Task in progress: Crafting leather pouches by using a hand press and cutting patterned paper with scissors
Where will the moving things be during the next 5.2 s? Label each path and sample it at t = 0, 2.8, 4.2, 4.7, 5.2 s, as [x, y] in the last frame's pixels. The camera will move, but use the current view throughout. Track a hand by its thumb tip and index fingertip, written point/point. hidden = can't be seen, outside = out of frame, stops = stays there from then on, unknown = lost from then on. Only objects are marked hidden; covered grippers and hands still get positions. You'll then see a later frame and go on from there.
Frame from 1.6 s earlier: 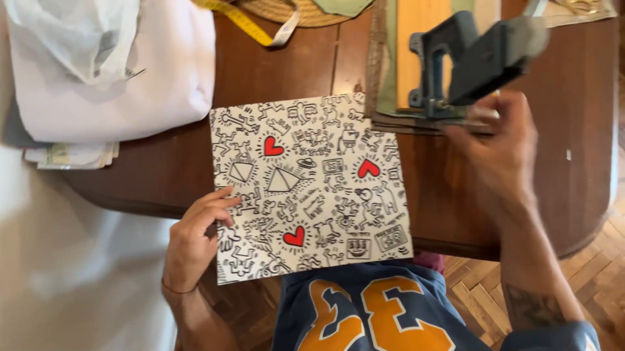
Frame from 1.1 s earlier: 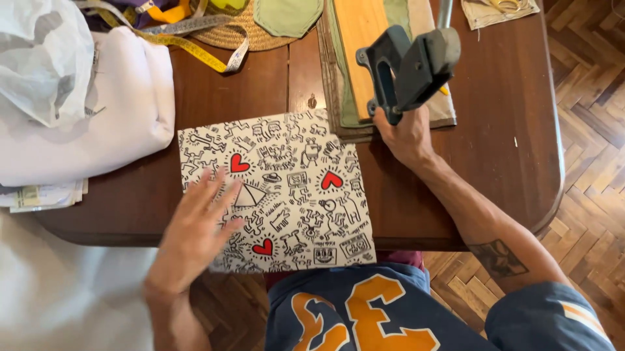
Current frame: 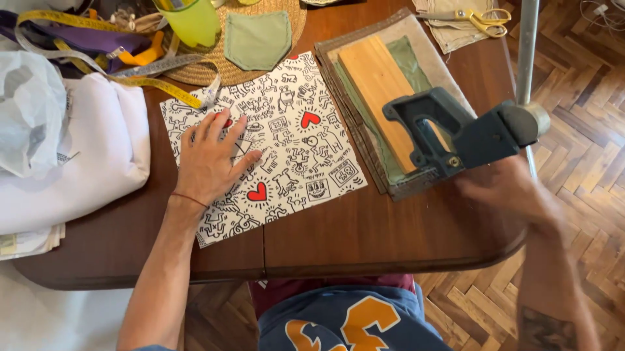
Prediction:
dark metal hand press: [459, 137] [450, 109] stops
wooden block: [389, 99] [384, 87] stops
stack of brown and green fabric pieces: [400, 105] [400, 91] stops
purple pouch: [83, 44] [83, 44] [83, 44] [120, 34] [111, 34]
right hand: [456, 177]/[460, 149] [568, 276]/[554, 272] [344, 232]/[337, 216] [344, 213]/[338, 199] [320, 233]/[311, 215]

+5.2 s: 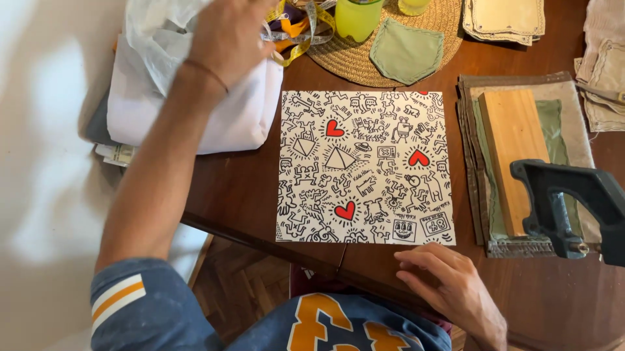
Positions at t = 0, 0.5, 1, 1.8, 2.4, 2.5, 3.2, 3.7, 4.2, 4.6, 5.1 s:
patterned sheet with red hearts: [364, 166] [364, 183] [384, 186] [379, 208] [399, 173] [389, 159] [372, 167] [380, 164] stops
small cream ruler with blue logo: [119, 155] [119, 155] [119, 155] [119, 155] [119, 155] [119, 155] [119, 155] [119, 155] [128, 145] [160, 207] [328, 224]
left hand: [275, 47]/[260, 21] [291, 274]/[314, 228] [336, 290]/[321, 271] [348, 264]/[345, 221] [311, 260]/[322, 195] [263, 240]/[275, 182] [305, 203]/[301, 176] [126, 149]/[126, 148] [142, 146]/[128, 147] [163, 245]/[148, 239] [361, 252]/[352, 248]
right hand: [399, 277]/[398, 257] [344, 294]/[343, 248] [429, 247]/[398, 234] [456, 268]/[458, 243] [415, 265]/[355, 211] [375, 256]/[314, 205] [304, 271]/[307, 221] [310, 264]/[311, 220] [311, 262]/[311, 220] [315, 261]/[318, 222] [346, 216]/[354, 203]

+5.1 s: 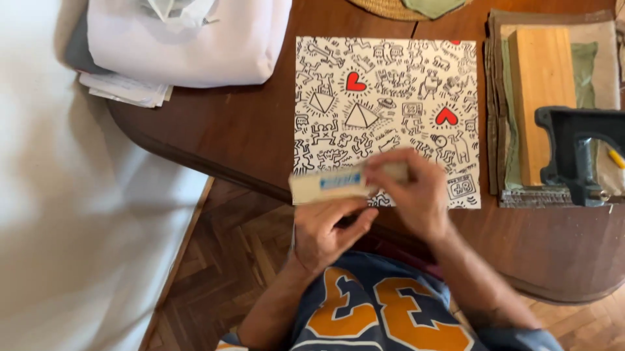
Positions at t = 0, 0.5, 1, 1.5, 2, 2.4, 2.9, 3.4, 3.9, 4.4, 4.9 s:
small cream ruler with blue logo: [342, 182] [346, 143] [316, 126] [308, 123] [287, 120] [288, 122] [284, 122] [283, 122] [285, 122] stops
left hand: [377, 211]/[367, 207] [321, 159]/[320, 144] [307, 166]/[286, 144] [301, 161]/[281, 121] [312, 172]/[295, 123] [309, 167]/[287, 129] [309, 164]/[288, 127] stops
right hand: [359, 176]/[368, 161] [341, 132]/[354, 86] [311, 135]/[300, 103] [369, 171]/[371, 139] [363, 172]/[365, 143] stops

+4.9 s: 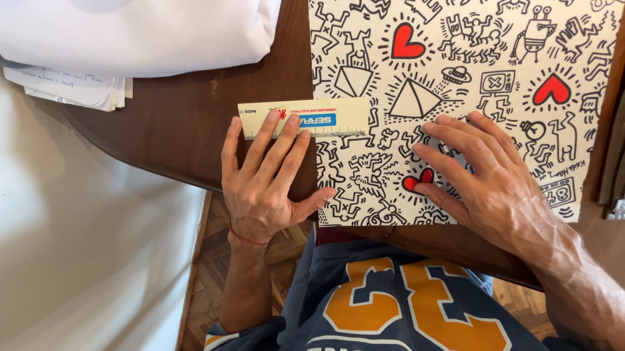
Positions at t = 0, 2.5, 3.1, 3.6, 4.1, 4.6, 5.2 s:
gold-handled scissors: hidden hidden [553, 113] [515, 106] stops
left hand: [337, 192]/[307, 133] [323, 184]/[309, 148] [145, 58]/[147, 23] outside outside outside outside

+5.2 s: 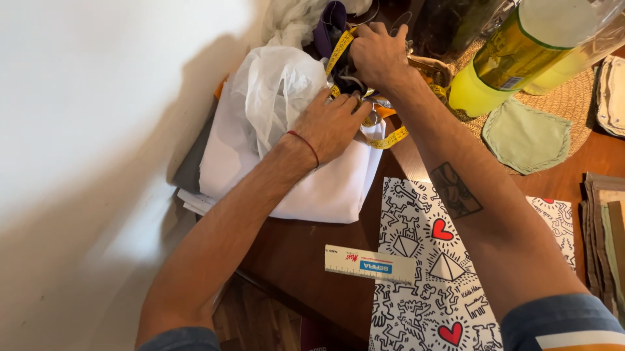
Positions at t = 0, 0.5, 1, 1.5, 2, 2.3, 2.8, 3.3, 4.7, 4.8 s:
small cream ruler with blue logo: [369, 264] [369, 264] [368, 261] [398, 318] outside outside outside outside outside outside
white tailor's chalk: hidden hidden [468, 276] outside outside outside outside [413, 340] [418, 339] [421, 335]
yellow measuring tape: [361, 98] [386, 101] hidden hidden hidden hidden hidden hidden hidden hidden
purple pouch: [342, 49] [364, 59] hidden hidden hidden hidden hidden hidden hidden hidden
left hand: [350, 117]/[364, 108] [359, 121]/[381, 96] [380, 288]/[393, 285] outside/[409, 336] outside outside outside outside outside outside
right hand: [357, 61]/[356, 51] [401, 70]/[412, 75] [470, 280]/[473, 257] outside outside outside outside [414, 343]/[419, 341] [419, 332]/[430, 336] [422, 332]/[433, 337]

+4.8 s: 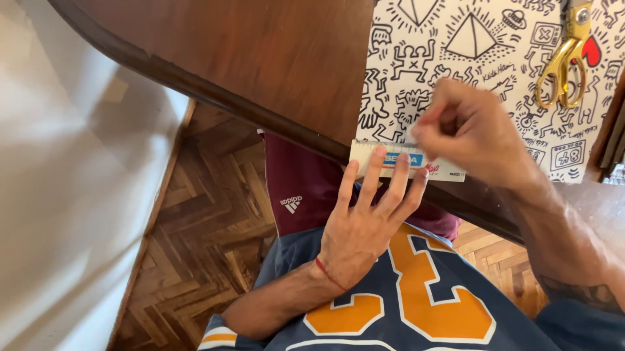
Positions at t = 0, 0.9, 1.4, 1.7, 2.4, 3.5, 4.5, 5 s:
small cream ruler with blue logo: [407, 162] [407, 148] [426, 105] [424, 106] [418, 106] [418, 107] [437, 60] [445, 38]
white tailor's chalk: [414, 134] [488, 65] [485, 66] [481, 66] [425, 82] [420, 73] outside outside
left hand: [402, 193]/[424, 168] [424, 216]/[434, 157] [459, 194]/[445, 114] [453, 190]/[443, 116] [451, 181]/[442, 114] [448, 182]/[438, 115] [476, 167]/[454, 76] [475, 148]/[459, 52]
right hand: [415, 131]/[431, 132] [489, 53]/[519, 53] [486, 56]/[515, 56] [481, 57]/[507, 57] [422, 76]/[436, 76] [422, 66]/[440, 67] outside outside

